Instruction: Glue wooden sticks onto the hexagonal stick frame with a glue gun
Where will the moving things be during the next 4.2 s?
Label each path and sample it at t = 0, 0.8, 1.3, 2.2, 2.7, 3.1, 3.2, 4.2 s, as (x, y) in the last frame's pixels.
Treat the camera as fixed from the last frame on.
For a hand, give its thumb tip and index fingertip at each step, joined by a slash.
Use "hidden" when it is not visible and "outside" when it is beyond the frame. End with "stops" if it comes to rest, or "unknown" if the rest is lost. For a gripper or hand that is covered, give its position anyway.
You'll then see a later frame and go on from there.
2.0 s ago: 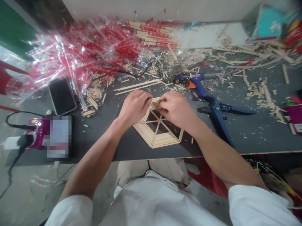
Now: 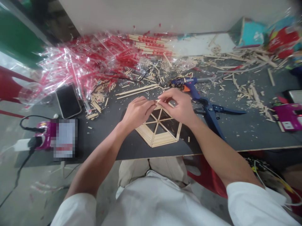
blue hot glue gun: (190, 84) (190, 84) (190, 84) (190, 84) (190, 84) (190, 84) (190, 84) (194, 74)
short wooden stick piece: (157, 102) (158, 101) (156, 101) (148, 93) (156, 100) (155, 100) (150, 95) (148, 94)
left hand: (156, 106)/(156, 105) (155, 105)/(155, 105) (153, 103)/(154, 102) (147, 98)/(147, 98) (154, 103)/(152, 103) (153, 102)/(151, 102) (151, 99)/(148, 100) (147, 98)/(147, 97)
right hand: (159, 102)/(159, 102) (157, 102)/(162, 98) (157, 102)/(161, 100) (162, 98)/(164, 94) (156, 103)/(157, 102) (158, 104)/(161, 106) (161, 100)/(164, 103) (193, 84)/(194, 81)

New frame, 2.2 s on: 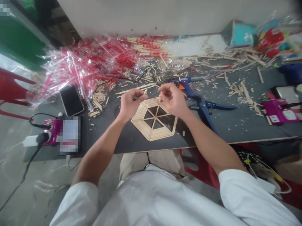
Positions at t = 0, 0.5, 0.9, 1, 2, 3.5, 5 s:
blue hot glue gun: (185, 83) (185, 83) (185, 83) (185, 83) (188, 74) (172, 79) (176, 77)
short wooden stick piece: (145, 92) (152, 98) (152, 98) (147, 94) (146, 92) (148, 97) (144, 93)
left hand: (145, 96)/(144, 97) (152, 100)/(150, 100) (150, 100)/(148, 100) (148, 97)/(146, 98) (145, 96)/(144, 96) (147, 99)/(149, 98) (147, 92)/(144, 93)
right hand: (158, 96)/(160, 92) (152, 100)/(153, 100) (154, 101)/(157, 103) (157, 97)/(160, 100) (187, 82)/(189, 80) (166, 89)/(171, 86) (164, 92)/(173, 84)

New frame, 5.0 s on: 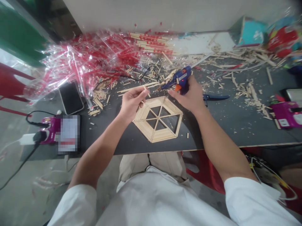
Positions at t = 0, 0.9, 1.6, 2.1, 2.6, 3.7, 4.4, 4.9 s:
blue hot glue gun: (182, 76) (177, 78) (177, 79) (184, 73) (207, 70) (195, 71) (200, 70) (205, 74)
left hand: (150, 91)/(147, 91) (148, 90)/(146, 93) (148, 90)/(146, 94) (149, 92)/(146, 94) (155, 95)/(150, 96) stops
right hand: (168, 91)/(177, 83) (169, 91)/(173, 84) (169, 91)/(173, 85) (172, 87)/(179, 82) (191, 75)/(200, 79) (186, 78)/(188, 75) (198, 72)/(195, 71) unknown

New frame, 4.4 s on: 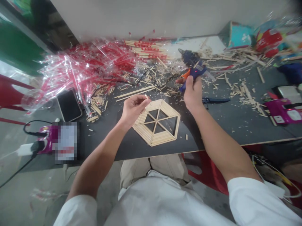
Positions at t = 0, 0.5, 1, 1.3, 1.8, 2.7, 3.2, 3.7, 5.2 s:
blue hot glue gun: (193, 73) (199, 77) (205, 79) stops
short wooden stick piece: (148, 97) (147, 97) (150, 101) (152, 104) (156, 103) (151, 109) stops
left hand: (153, 100)/(147, 101) (153, 99)/(147, 101) (155, 104)/(150, 105) (157, 107)/(151, 106) (142, 102)/(142, 101) (145, 105)/(145, 105) stops

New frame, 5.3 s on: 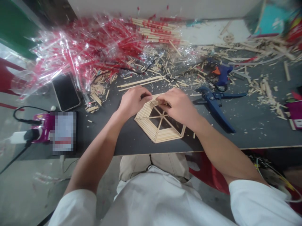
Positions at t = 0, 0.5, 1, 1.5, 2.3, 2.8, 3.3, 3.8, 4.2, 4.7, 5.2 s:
left hand: (149, 98)/(150, 98) (150, 96)/(151, 98) (154, 104)/(152, 97) (149, 96)/(151, 96) (152, 96)/(154, 100) (145, 94)/(153, 95) (149, 92)/(147, 99) (153, 102)/(152, 98) (152, 102)/(152, 97) (153, 103)/(152, 97) (155, 102)/(152, 99)
right hand: (163, 102)/(155, 103) (162, 102)/(157, 106) (161, 102)/(157, 106) (161, 102)/(157, 105) (163, 104)/(166, 98) (170, 93)/(168, 95) (166, 93)/(171, 100) (158, 106)/(156, 107) stops

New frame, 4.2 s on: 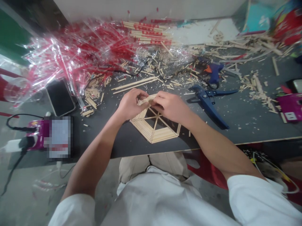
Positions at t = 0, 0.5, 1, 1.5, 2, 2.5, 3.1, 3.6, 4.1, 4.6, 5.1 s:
left hand: (147, 104)/(147, 98) (148, 104)/(146, 99) (149, 103)/(147, 100) (146, 103)/(147, 100) (145, 102)/(147, 100) (140, 90)/(143, 98) (134, 88)/(138, 92) (135, 87)/(135, 90) (130, 86)/(135, 89) (136, 89)/(137, 89) (137, 87)/(134, 92)
right hand: (153, 105)/(154, 108) (153, 105)/(154, 108) (153, 105)/(154, 108) (153, 105)/(153, 108) (153, 105)/(153, 108) (165, 91)/(163, 95) (169, 84)/(169, 88) (168, 83)/(166, 83) (169, 82)/(167, 86) (162, 92)/(160, 93) (172, 82)/(171, 86)

